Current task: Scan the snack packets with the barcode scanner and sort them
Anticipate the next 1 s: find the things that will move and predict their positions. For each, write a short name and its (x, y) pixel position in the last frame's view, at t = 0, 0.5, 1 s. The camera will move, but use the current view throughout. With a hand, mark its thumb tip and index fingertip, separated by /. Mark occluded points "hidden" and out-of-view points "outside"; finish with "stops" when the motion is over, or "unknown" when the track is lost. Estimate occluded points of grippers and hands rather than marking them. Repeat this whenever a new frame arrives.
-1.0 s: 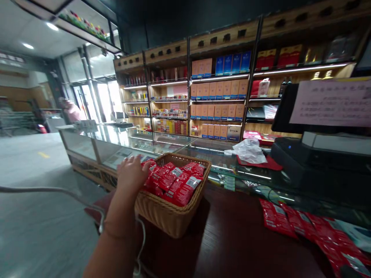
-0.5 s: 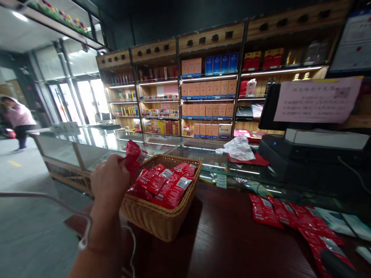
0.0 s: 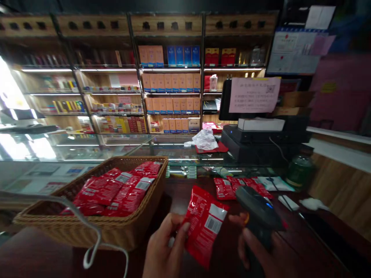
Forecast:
handheld barcode scanner: hidden (248, 217) (261, 217)
red snack packet: (204, 224) (213, 245) (220, 245)
left hand: (188, 224)/(188, 234) (208, 239)/(216, 246) (213, 263)/(213, 260)

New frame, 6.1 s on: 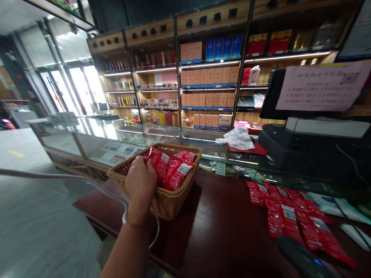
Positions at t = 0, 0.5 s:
red snack packet: (158, 163) (251, 227)
left hand: (149, 161)/(149, 162) (231, 219)/(233, 226)

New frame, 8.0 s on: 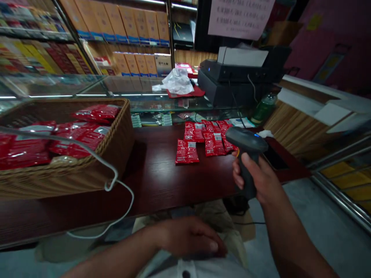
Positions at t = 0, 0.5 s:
handheld barcode scanner: (246, 148) (238, 152)
left hand: (223, 249)/(230, 263) (228, 249)/(215, 250)
right hand: (242, 154)/(235, 156) (233, 160)/(230, 163)

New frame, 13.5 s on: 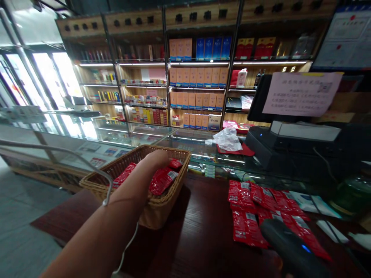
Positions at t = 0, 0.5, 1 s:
red snack packet: (174, 164) (171, 161) (243, 221)
left hand: (173, 158)/(170, 157) (170, 155)/(166, 156) (222, 211)/(212, 215)

